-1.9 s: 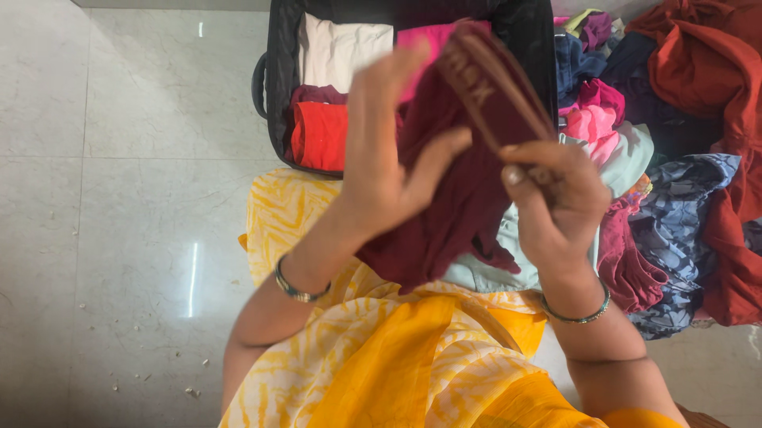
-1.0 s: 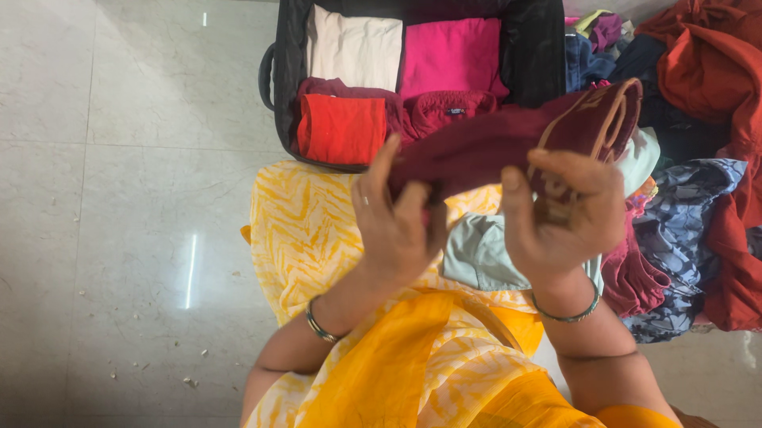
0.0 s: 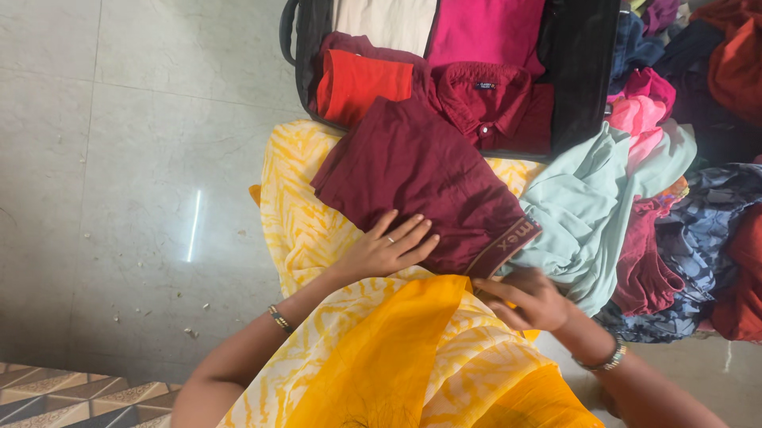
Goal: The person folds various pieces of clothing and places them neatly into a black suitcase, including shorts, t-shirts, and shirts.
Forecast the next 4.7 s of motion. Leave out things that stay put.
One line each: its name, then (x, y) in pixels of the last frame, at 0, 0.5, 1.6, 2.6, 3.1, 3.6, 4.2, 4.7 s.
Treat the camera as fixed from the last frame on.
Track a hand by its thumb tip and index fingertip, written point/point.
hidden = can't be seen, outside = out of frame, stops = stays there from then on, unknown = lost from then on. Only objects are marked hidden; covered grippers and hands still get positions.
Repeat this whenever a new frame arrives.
maroon Poomex boxer shorts: (423, 184) (421, 192) (387, 173) (505, 56) (370, 85) (368, 81) (376, 82) (376, 78)
left hand: (415, 254)/(430, 235) (412, 257)/(418, 237) (355, 210)/(366, 229) (321, 81)/(317, 65) (304, 74)/(308, 59) (298, 65)/(306, 55) (309, 100)/(310, 58) (309, 104)/(306, 54)
right hand: (494, 301)/(486, 285) (512, 201)/(467, 192) (406, 236)/(360, 211) (545, 58)/(511, 42) (342, 126)/(349, 78) (354, 126)/(327, 106) (344, 130)/(321, 102) (353, 128)/(335, 103)

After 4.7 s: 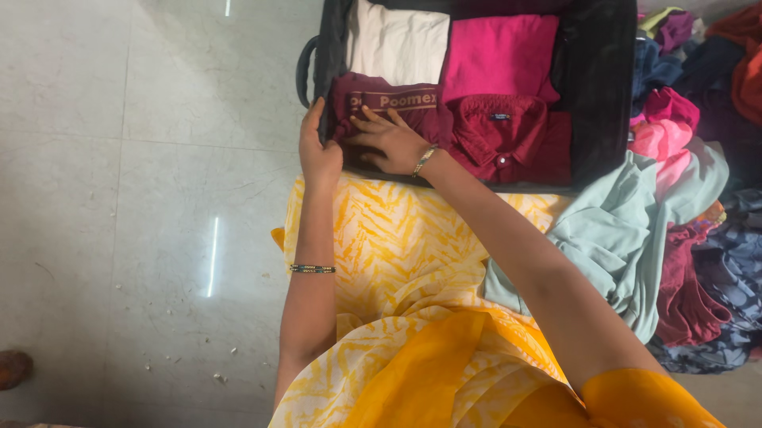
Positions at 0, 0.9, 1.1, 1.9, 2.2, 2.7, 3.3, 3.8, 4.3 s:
dusty rose briefs: (688, 288) (688, 288) (688, 288) (702, 272) (712, 220) (598, 208) (572, 186) (558, 193) (547, 171)
left hand: (328, 146)/(323, 100) (335, 142)/(339, 107) (344, 128)/(341, 99) (343, 124)/(346, 103) (488, 151)/(488, 119) (537, 177)/(512, 183) (497, 173)/(502, 160) (490, 180)/(481, 176) (485, 154)/(492, 143)
right hand: (371, 165)/(352, 142) (456, 192)/(456, 171) (567, 197)/(579, 186) (712, 267)/(726, 265) (703, 258)/(692, 239) (645, 222)/(665, 200) (659, 198)/(650, 189) (647, 220)/(644, 197) (640, 176)/(627, 176)

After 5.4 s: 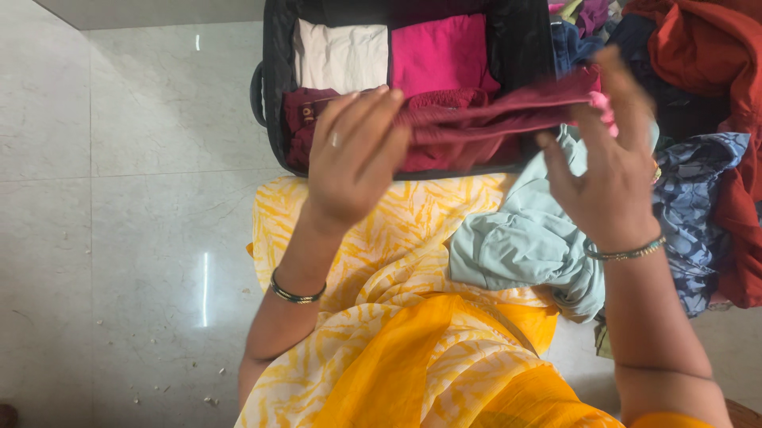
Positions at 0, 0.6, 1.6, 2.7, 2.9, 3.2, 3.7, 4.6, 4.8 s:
dusty rose briefs: (488, 121) (456, 182) (435, 149) (485, 125) (429, 104) (331, 127) (348, 125) (337, 122) (337, 122)
left hand: (395, 136)/(392, 128) (396, 155)/(394, 143) (431, 186)/(429, 173) (284, 144)/(290, 142) (257, 146)/(264, 143) (224, 154)/(231, 143) (372, 131)/(365, 94) (353, 112)/(346, 93) (357, 110)/(353, 96)
right hand: (543, 133)/(569, 109) (533, 174)/(544, 159) (464, 157)/(461, 120) (496, 127)/(499, 92) (426, 114)/(429, 82) (351, 141)/(350, 106) (398, 165)/(401, 148) (612, 54)/(612, 51) (623, 9)/(624, 9)

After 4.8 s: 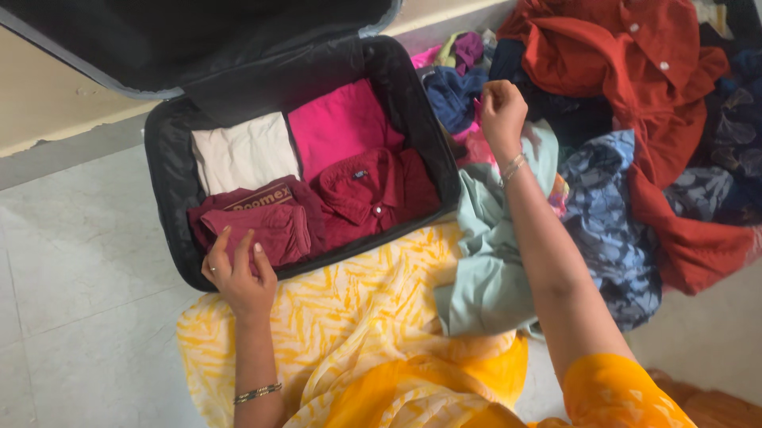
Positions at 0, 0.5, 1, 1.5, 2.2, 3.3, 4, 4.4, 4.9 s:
purple briefs: (468, 50) (475, 54) (505, 83) (476, 149) (395, 270) (348, 314) (358, 311) (371, 299) (370, 297)
olive green cloth: (446, 51) (452, 63) (490, 69) (499, 145) (459, 134) stops
bright pink cloth: (425, 56) (425, 56) (466, 52) (506, 113) hidden hidden hidden hidden (391, 179)
left hand: (258, 245)/(250, 232) (261, 237)/(251, 223) (250, 230)/(236, 216) (238, 246)/(220, 234) (295, 302)/(296, 286) (331, 323)/(319, 292) (306, 316)/(295, 290) (323, 316)/(324, 297) (325, 317)/(324, 293)
right hand: (486, 87)/(487, 86) (459, 75)/(448, 41) (480, 93)/(490, 70) (504, 163)/(532, 146) (406, 284)/(418, 267) (340, 318)/(341, 303) (370, 322)/(369, 317) (332, 364)/(329, 347) (334, 350)/(331, 331)

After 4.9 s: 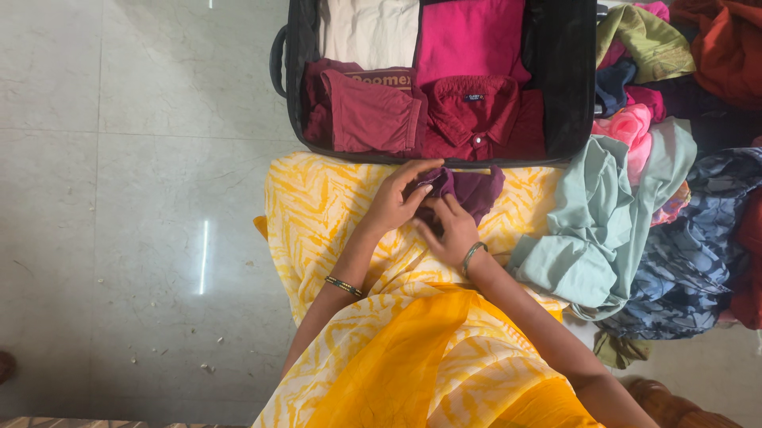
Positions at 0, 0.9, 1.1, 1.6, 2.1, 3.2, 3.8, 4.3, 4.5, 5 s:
purple briefs: (462, 194) (458, 196) (465, 199) (468, 244) (420, 204) (441, 204) (427, 214) (421, 213) (415, 209) (426, 224)
left hand: (427, 188)/(439, 162) (382, 185)/(392, 178) (381, 198)/(397, 199) (385, 236)/(353, 235) (372, 160)/(372, 157) (405, 188)/(411, 173) (336, 175)/(326, 153) (434, 244)/(445, 231) (443, 244)/(449, 229) (424, 202)/(416, 183)
right hand: (421, 223)/(424, 205) (539, 211)/(523, 205) (553, 203)/(540, 198) (557, 273)/(580, 251) (492, 183)/(490, 173) (420, 257)/(412, 237) (441, 258)/(447, 251) (441, 198)/(444, 180) (427, 206)/(431, 177) (435, 202)/(430, 190)

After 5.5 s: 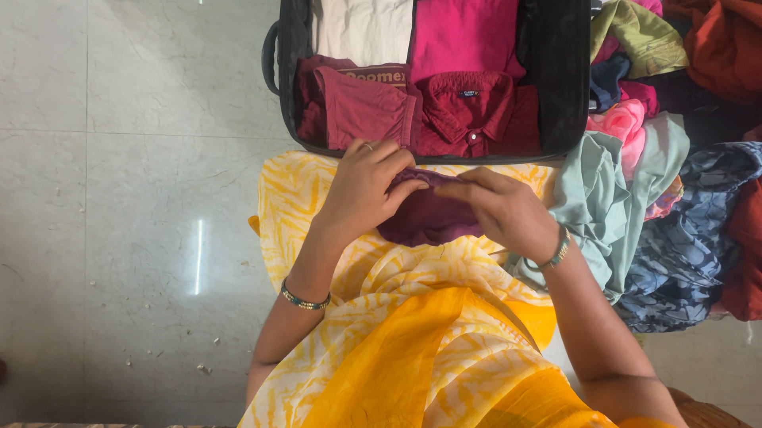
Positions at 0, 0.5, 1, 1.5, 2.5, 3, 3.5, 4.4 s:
purple briefs: (429, 209) (460, 178) (468, 172) (428, 192) (410, 170) (362, 114) (375, 122) (370, 105)
left hand: (423, 187)/(406, 173) (458, 214)/(456, 200) (417, 188)/(403, 174) (392, 166)/(392, 162) (365, 162)/(366, 141) (330, 72)/(309, 35) (380, 118)/(369, 70) (389, 127)/(390, 77)
right hand: (475, 206)/(444, 189) (500, 190)/(494, 168) (505, 193)/(506, 187) (484, 228)/(479, 224) (464, 173)/(463, 139) (392, 130)/(406, 100) stops

